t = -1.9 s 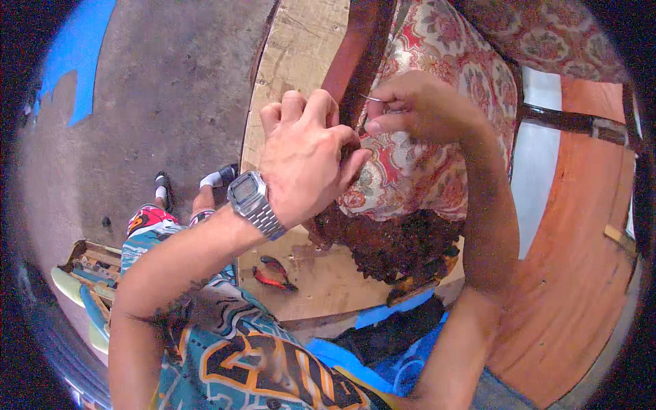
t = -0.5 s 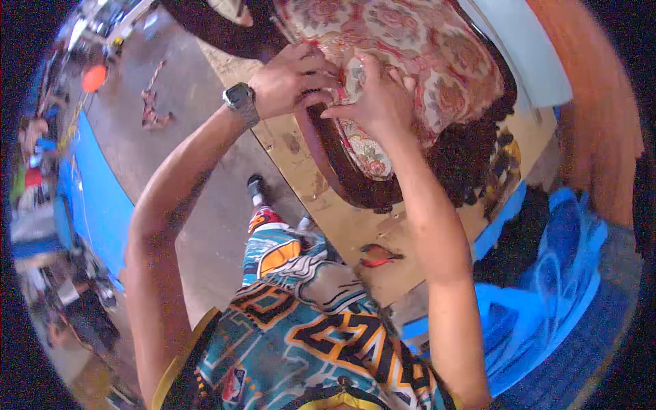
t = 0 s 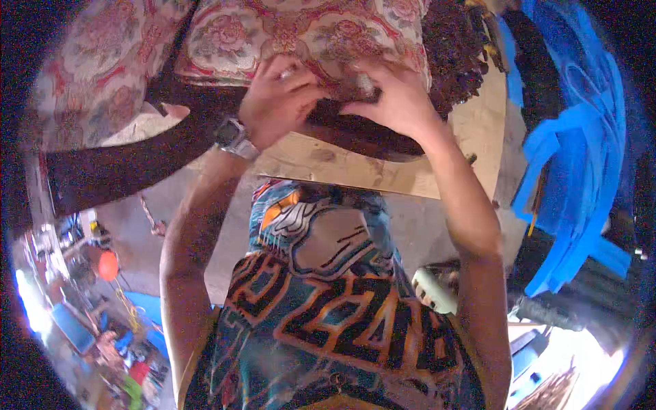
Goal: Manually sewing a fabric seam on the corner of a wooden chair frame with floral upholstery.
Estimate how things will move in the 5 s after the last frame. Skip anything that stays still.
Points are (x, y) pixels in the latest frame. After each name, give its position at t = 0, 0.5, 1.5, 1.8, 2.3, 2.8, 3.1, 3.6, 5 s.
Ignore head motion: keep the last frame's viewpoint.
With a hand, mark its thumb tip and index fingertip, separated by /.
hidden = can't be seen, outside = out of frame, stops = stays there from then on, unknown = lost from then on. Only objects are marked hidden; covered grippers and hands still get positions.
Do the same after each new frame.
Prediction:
tan sewing thread: hidden hidden hidden hidden hidden (283, 132) (271, 120) (341, 123) (320, 128)
left hand: (310, 100)/(322, 91) (305, 96)/(317, 88) (359, 6)/outside (354, 57)/(383, 44) (317, 114)/(367, 96) (316, 100)/(364, 102) (320, 101)/(365, 101) (327, 100)/(373, 99) (320, 98)/(362, 89)
right hand: (344, 104)/(351, 62) (345, 108)/(346, 98) (329, 101)/(337, 69) (323, 104)/(331, 78) (382, 347)/(385, 340) (290, 409)/outside (339, 378)/(339, 375) (379, 131)/(376, 137) (351, 124)/(355, 129)

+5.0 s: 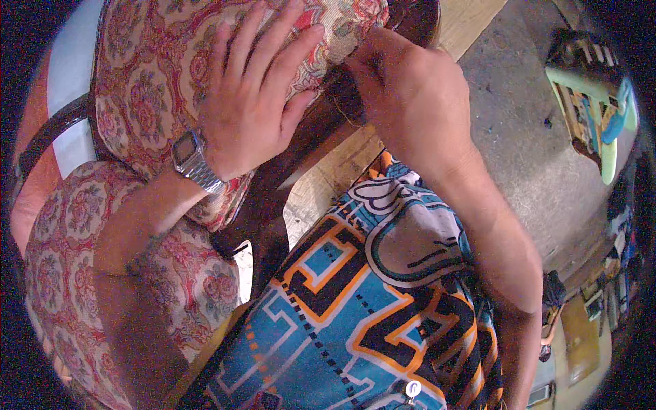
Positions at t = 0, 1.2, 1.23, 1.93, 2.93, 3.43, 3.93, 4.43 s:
curved metal needle: hidden (331, 62) (330, 61) hidden (477, 263) (535, 223) (567, 193) (567, 196)
tan sewing thread: (346, 116) (347, 115) (347, 115) (345, 120) (351, 121) (395, 110) (442, 101) hidden
left hand: (300, 95)/(306, 32) (304, 94)/(309, 30) (304, 94)/(310, 30) (310, 102)/(318, 89) (470, 285)/(490, 242) (369, 185)/(401, 161) (531, 242)/(560, 238) (512, 228)/(537, 235)
right hand: (361, 68)/(372, 65) (359, 76)/(366, 64) (360, 77)/(365, 64) (378, 75)/(376, 36) (459, 287)/(467, 263) (588, 279)/(584, 281) (568, 211)/(572, 208) (565, 206)/(569, 217)

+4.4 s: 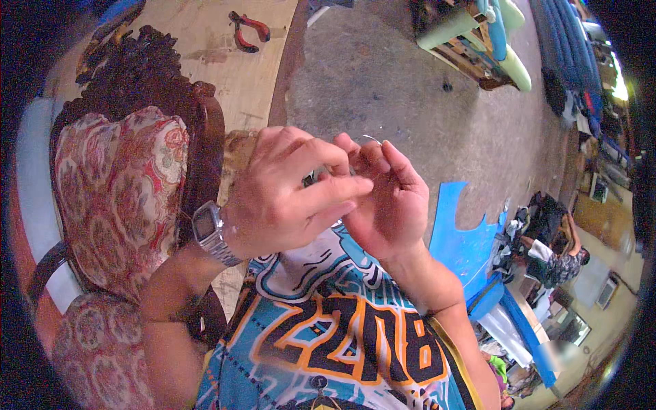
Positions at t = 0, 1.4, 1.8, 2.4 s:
left hand: (335, 202)/(352, 190) (343, 255)/(336, 247) (315, 266)/(320, 231) (171, 231)/(168, 211)
right hand: (392, 145)/(377, 152) (405, 145)/(403, 152) (542, 202)/(539, 208) (473, 185)/(470, 193)

